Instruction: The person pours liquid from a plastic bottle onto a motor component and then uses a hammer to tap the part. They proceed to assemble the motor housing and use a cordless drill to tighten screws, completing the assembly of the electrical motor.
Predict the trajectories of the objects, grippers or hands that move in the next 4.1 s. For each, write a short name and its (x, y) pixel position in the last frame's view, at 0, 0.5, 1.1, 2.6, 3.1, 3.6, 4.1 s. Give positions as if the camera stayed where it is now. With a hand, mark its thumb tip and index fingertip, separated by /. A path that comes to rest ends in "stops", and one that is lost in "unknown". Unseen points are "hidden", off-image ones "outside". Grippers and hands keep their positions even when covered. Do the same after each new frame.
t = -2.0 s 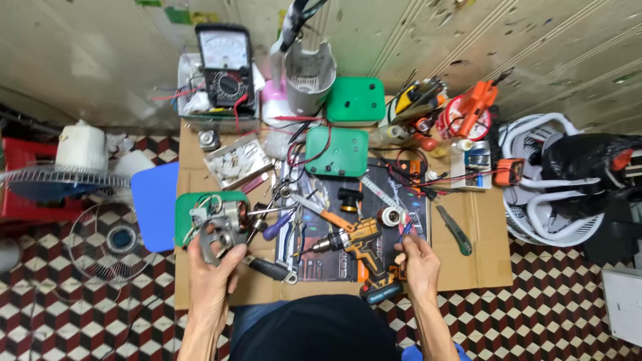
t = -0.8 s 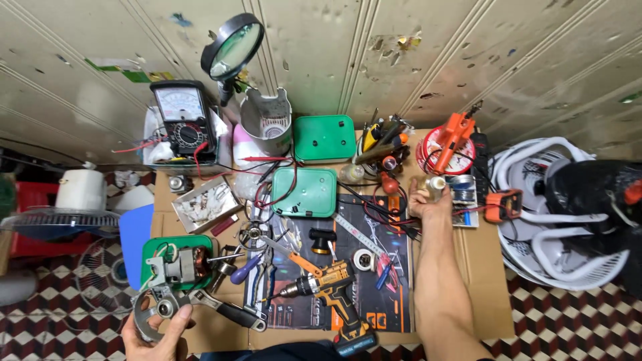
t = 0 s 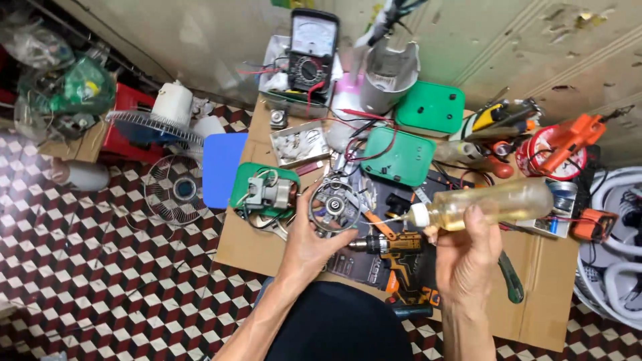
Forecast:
round metal motor end cover: (334, 206) (299, 213) (286, 216) (284, 216) (284, 219) stops
clear plastic oil bottle: (483, 206) (401, 207) (361, 207) (312, 211) (319, 207) (312, 208) (312, 207)
left hand: (355, 234)/(320, 184) (318, 241)/(286, 192) (308, 242)/(273, 196) stops
right hand: (477, 211)/(456, 199) (384, 210)/(408, 183) (345, 210)/(374, 188) (301, 222)/(320, 199) (305, 222)/(331, 195) (302, 222)/(325, 199) (302, 222)/(327, 200)

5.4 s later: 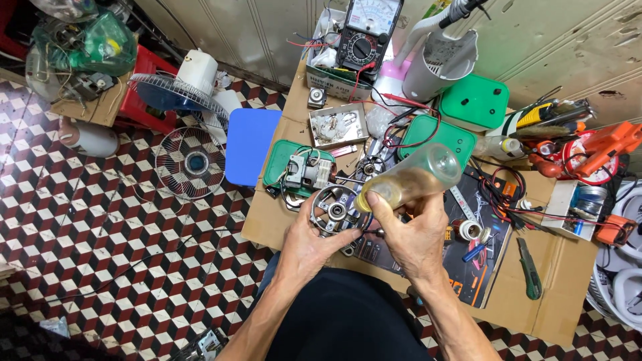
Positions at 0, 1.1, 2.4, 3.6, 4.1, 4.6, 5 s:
round metal motor end cover: (336, 211) (338, 216) (339, 218) (340, 219) (340, 220) stops
clear plastic oil bottle: (411, 178) (433, 191) (412, 195) (410, 197) (410, 198) (407, 204) (408, 210)
left hand: (354, 233)/(330, 191) (359, 242)/(318, 195) (362, 237)/(329, 207) (364, 239)/(331, 201) (365, 240)/(336, 203) (364, 243)/(320, 201) (366, 243)/(325, 201)
right hand: (373, 198)/(403, 177) (402, 196)/(430, 183) (379, 207)/(407, 189) (377, 211)/(400, 195) (378, 210)/(402, 195) (374, 216)/(391, 204) (370, 222)/(394, 205)

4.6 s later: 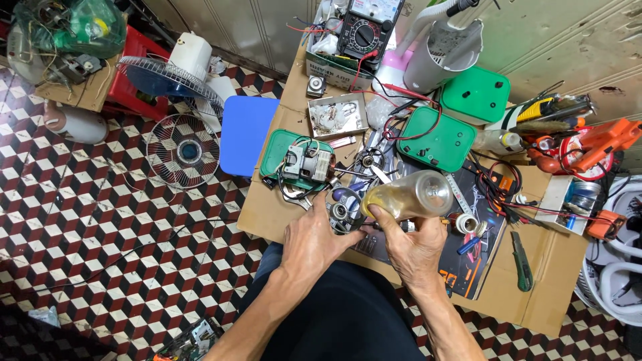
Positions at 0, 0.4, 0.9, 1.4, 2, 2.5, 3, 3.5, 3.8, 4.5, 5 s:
round metal motor end cover: (342, 211) (344, 212) (364, 198) (354, 199) (414, 195) (423, 201) (330, 189) (288, 192) (281, 190) (258, 180) (256, 173)
clear plastic oil bottle: (409, 197) (410, 203) (475, 212) (573, 213) (551, 181) (566, 185) stops
left hand: (364, 236)/(319, 192) (365, 235)/(324, 192) (381, 224)/(348, 181) (376, 221)/(335, 180) (439, 221)/(398, 176) (449, 228)/(406, 179) (353, 207)/(317, 176) (298, 206)/(279, 178) (284, 204)/(269, 175) (254, 194)/(247, 162) (248, 184)/(246, 158)
right hand: (375, 208)/(393, 196) (371, 215)/(396, 197) (502, 203)/(477, 199) (590, 208)/(561, 203) (565, 173)/(546, 172) (530, 218)/(499, 215) (458, 215)/(452, 212) (343, 222)/(344, 223) (337, 213)/(333, 216) (341, 175)/(342, 189) (336, 180)/(335, 192)

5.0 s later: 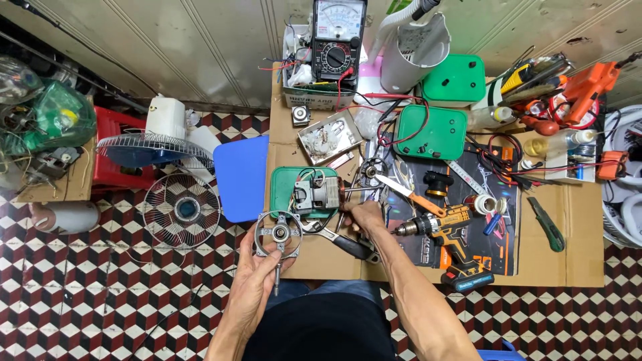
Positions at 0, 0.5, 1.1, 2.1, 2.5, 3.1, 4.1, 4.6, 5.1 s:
round metal motor end cover: (278, 234) (285, 225) (342, 208) (370, 201) (371, 199) (371, 199) (367, 203) (360, 205) (253, 220)
metal rotor with shaft: (345, 207) (344, 214) (402, 266) (444, 220) (441, 213) (435, 213) (418, 256) (418, 255) (395, 235)
left hand: (276, 250)/(262, 221) (281, 238)/(267, 212) (341, 223)/(324, 193) (376, 219)/(346, 191) (377, 217)/(347, 188) (377, 216)/(345, 186) (368, 221)/(347, 188) (363, 220)/(340, 190) (265, 235)/(232, 221)
right hand: (343, 205)/(346, 217) (343, 212)/(349, 227) (407, 271)/(410, 260) (457, 222)/(434, 217) (456, 217)/(432, 210) (447, 216)/(426, 210) (433, 241)/(416, 260) (432, 239)/(409, 256) (406, 226)/(406, 239)

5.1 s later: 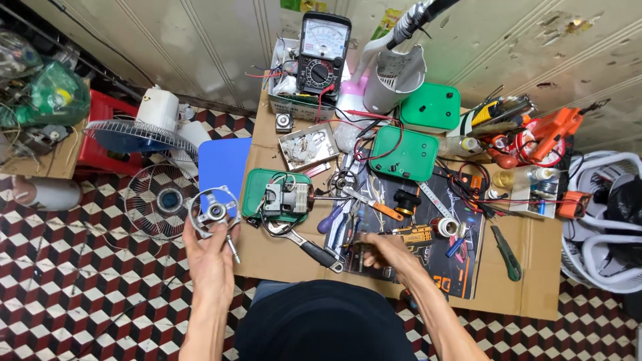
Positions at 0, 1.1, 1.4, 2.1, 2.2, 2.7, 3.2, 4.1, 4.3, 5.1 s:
round metal motor end cover: (214, 212) (280, 214) (322, 229) (362, 224) (366, 222) (362, 205) (348, 197) (346, 198) (347, 198) (341, 195)
metal rotor with shaft: (353, 244) (314, 224) stops
left hand: (223, 227)/(195, 211) (273, 229)/(257, 203) (309, 241)/(312, 211) (333, 246)/(324, 219) (326, 236)/(316, 210) (308, 227)/(304, 171) (304, 216)/(303, 170) (303, 216)/(305, 173) stops
right hand: (365, 236)/(365, 249) (329, 232)/(327, 242) (351, 247)/(327, 221) (384, 229)/(363, 221) (390, 227)/(371, 222) (377, 206)/(368, 203) (364, 198)/(354, 196) (356, 199)/(355, 191) (351, 201)/(354, 193) (339, 206)/(343, 186)

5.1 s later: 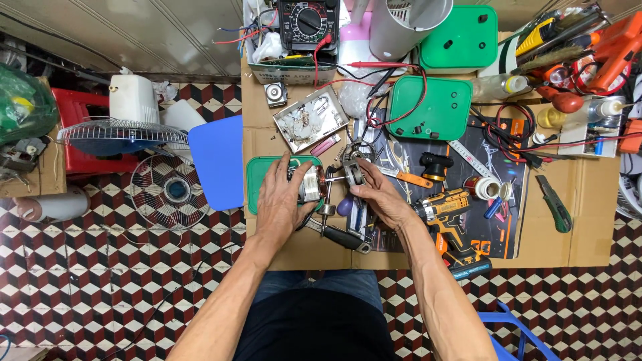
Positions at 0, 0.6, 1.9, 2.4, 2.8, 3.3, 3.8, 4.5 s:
round metal motor end cover: (353, 173) (353, 172) (344, 177) (340, 172) (336, 177) (333, 178) (332, 179) (346, 176)
left hand: (313, 207)/(308, 161) (313, 206)/(307, 161) (311, 209)/(305, 162) (311, 212)/(304, 162) (276, 213)/(246, 196) (249, 197)/(259, 187) (281, 187)/(277, 187) (280, 189)/(283, 179)
right hand: (353, 190)/(354, 160) (352, 187)/(354, 159) (342, 199)/(342, 158) (336, 186)/(339, 160) (336, 189)/(340, 160) (333, 190)/(339, 161) (333, 185)/(341, 160) (337, 189)/(358, 154)

